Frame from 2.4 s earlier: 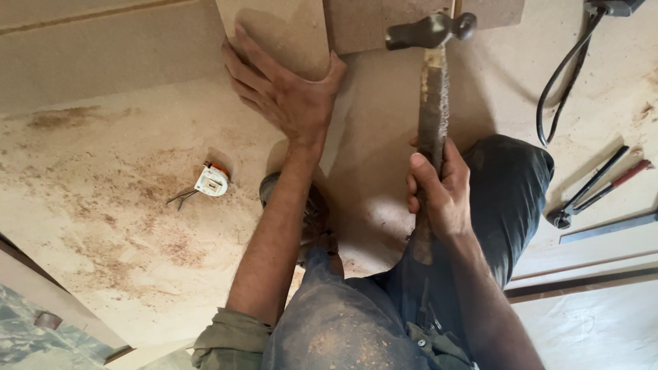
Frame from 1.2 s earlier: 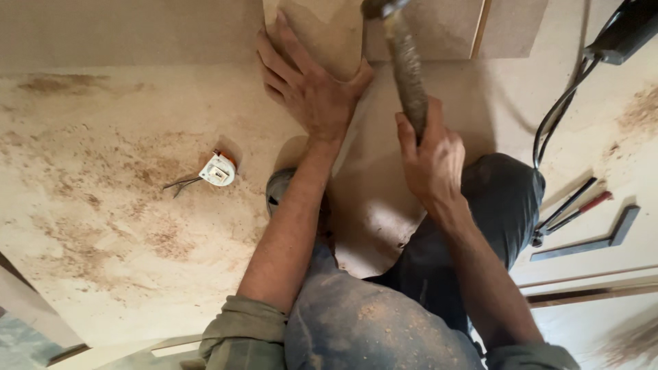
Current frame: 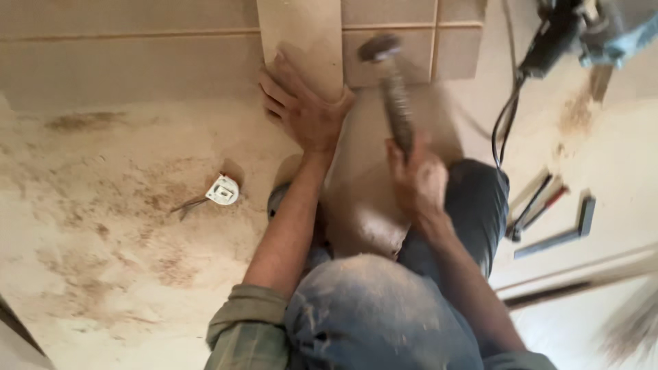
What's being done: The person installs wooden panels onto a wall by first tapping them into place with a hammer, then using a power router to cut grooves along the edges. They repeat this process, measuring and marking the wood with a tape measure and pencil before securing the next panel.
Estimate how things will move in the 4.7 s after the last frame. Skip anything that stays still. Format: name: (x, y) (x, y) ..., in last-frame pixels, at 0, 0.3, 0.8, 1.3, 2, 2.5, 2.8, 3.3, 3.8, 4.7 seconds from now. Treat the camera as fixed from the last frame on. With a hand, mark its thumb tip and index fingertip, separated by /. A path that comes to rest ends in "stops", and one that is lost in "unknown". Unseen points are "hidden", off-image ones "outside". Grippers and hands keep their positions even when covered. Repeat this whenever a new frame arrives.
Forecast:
ball-peen hammer: (395, 100) (569, 168) (543, 216) stops
blue and silver power router: (601, 23) (601, 23) (601, 23) outside (599, 38) (604, 44) (535, 68) (432, 92) (430, 103) (422, 106)
light wooden guide board: (300, 36) (271, 16) stops
black power cord: (498, 128) (498, 128) (498, 128) (372, 143) (251, 157) (241, 210) (155, 268) (181, 188) stops
left hand: (354, 88)/(276, 57) (351, 87)/(278, 48) (381, 31)/outside unknown
right hand: (394, 145)/(416, 133) (533, 204)/(551, 205) (528, 204)/(558, 196) (513, 52)/(508, 47) (512, 128)/(509, 96) (492, 143)/(493, 130) (476, 148)/(484, 128) (457, 136)/(454, 127) (435, 98)/(451, 100) (437, 92)/(441, 64)

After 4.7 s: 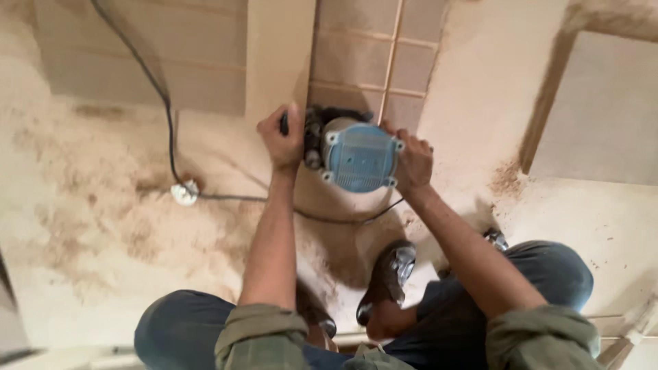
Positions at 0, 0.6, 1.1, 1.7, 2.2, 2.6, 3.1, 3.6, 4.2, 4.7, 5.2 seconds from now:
blue and silver power router: (352, 151) (354, 149) (359, 129) (364, 104) (366, 86) (370, 69) (375, 43) (377, 21) outside outside outside
left hand: (295, 105)/(294, 122) (294, 108)/(295, 127) (295, 99)/(296, 119) (295, 81)/(297, 102) (289, 66)/(299, 89) (290, 54)/(299, 80) (294, 28)/(301, 57) (301, 10)/(302, 36) outside outside outside
right hand: (384, 143)/(388, 122) (387, 140)/(388, 126) (386, 140)/(391, 122) (388, 126)/(392, 105) (390, 111)/(394, 96) (391, 106)/(392, 91) (397, 89)/(398, 74) (402, 67)/(405, 60) (408, 34)/(411, 21) (411, 23)/outside (408, 5)/outside

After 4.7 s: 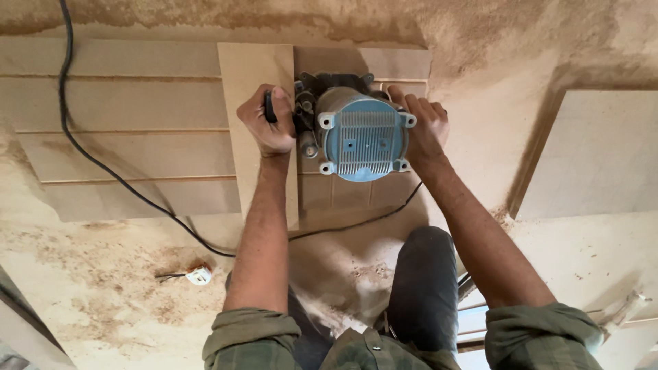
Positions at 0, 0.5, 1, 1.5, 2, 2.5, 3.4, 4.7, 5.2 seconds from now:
blue and silver power router: (355, 131) (356, 118) (359, 115) (357, 110) (359, 102) (359, 221) (346, 240) (350, 176) (351, 150)
left hand: (279, 87)/(285, 102) (278, 68)/(285, 86) (279, 62)/(284, 81) (279, 57)/(286, 76) (281, 54)/(284, 72) (295, 186)/(299, 201) (286, 210)/(290, 220) (281, 133)/(286, 149) (278, 100)/(284, 120)
right hand: (392, 110)/(393, 89) (388, 96)/(392, 84) (391, 95)/(395, 77) (393, 92)/(397, 74) (391, 88)/(391, 72) (389, 206)/(391, 192) (374, 221)/(370, 206) (392, 158)/(387, 140) (387, 140)/(390, 113)

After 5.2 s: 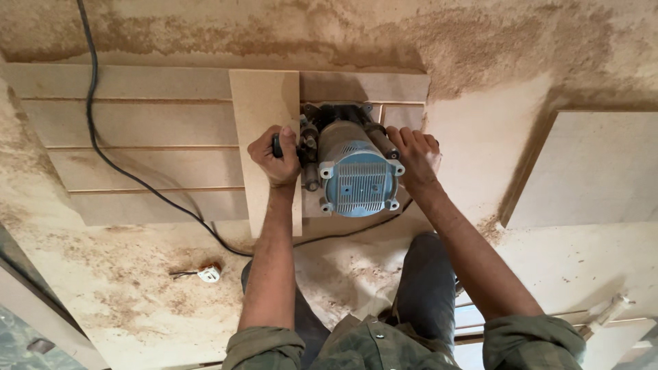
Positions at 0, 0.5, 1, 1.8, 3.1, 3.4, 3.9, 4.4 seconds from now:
blue and silver power router: (352, 166) (351, 155) (354, 144) (355, 135) (394, 195) (444, 211) (504, 187) (493, 175)
left hand: (285, 123)/(290, 140) (286, 115)/(291, 129) (285, 102)/(290, 117) (284, 92)/(290, 110) (351, 118)/(344, 131) (385, 216)/(382, 202) (239, 251)/(223, 243) (350, 152)/(335, 120)
right hand: (386, 155)/(389, 131) (391, 139)/(387, 114) (392, 126)/(391, 103) (388, 123)/(391, 96) (406, 189)/(414, 161) (425, 234)/(439, 214) (453, 199)/(454, 189) (442, 188)/(446, 177)

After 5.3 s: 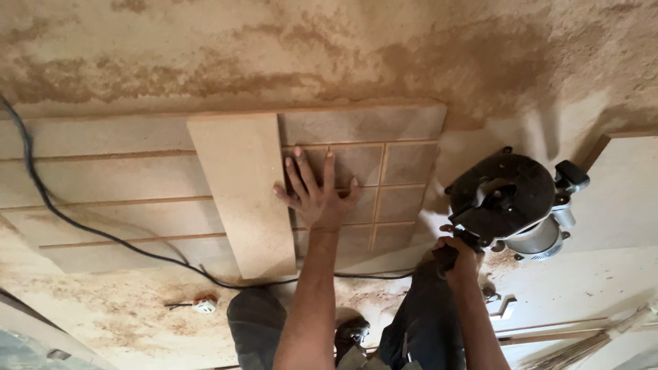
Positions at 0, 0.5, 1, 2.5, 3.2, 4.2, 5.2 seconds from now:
blue and silver power router: (517, 208) (518, 203) (522, 217) (454, 250) stops
light wooden guide board: (248, 197) (248, 197) (248, 197) (250, 190) (251, 181) (272, 218) (299, 261)
left hand: (353, 178)/(331, 150) (356, 173)/(329, 144) (327, 158)/(303, 136) (207, 214)/(190, 201) (207, 215)/(194, 200) (215, 198)/(197, 182) (289, 278)/(287, 238)
right hand: (448, 238)/(445, 229) (450, 231)/(450, 224) (456, 216)/(471, 203) (270, 242)/(278, 236) (273, 240)/(284, 231) (309, 261)/(308, 248) (369, 285)/(372, 279)

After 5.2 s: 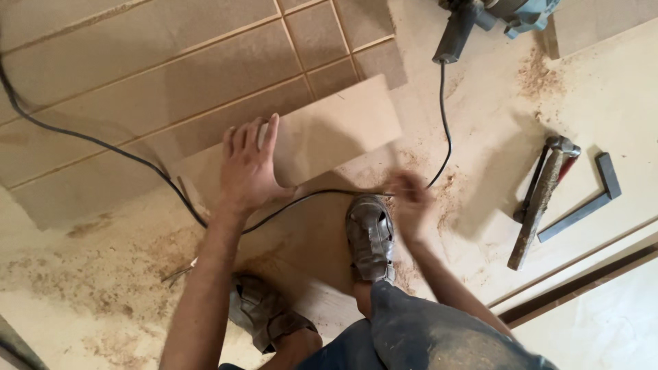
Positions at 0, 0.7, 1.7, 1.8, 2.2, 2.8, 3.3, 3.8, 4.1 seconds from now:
ball-peen hammer: (541, 195) (548, 189) (425, 151) (413, 156) (421, 172) (387, 125) (430, 161) (426, 172) (405, 145)
light wooden guide board: (293, 144) (295, 151) (291, 157) (291, 156) (293, 158) (293, 161) stops
left hand: (296, 192)/(269, 115) (296, 191)/(289, 124) (333, 182)/(321, 114) (333, 181)/(321, 115) (334, 185)/(323, 117) (333, 183)/(324, 117) (334, 191)/(325, 126) stops
right hand: (396, 176)/(396, 169) (531, 195)/(545, 202) (415, 179)/(430, 161) (412, 182)/(422, 168) (411, 186)/(427, 167) (399, 168)/(409, 157) (424, 195)/(433, 192) (408, 180)/(412, 169) (401, 174)/(410, 170)

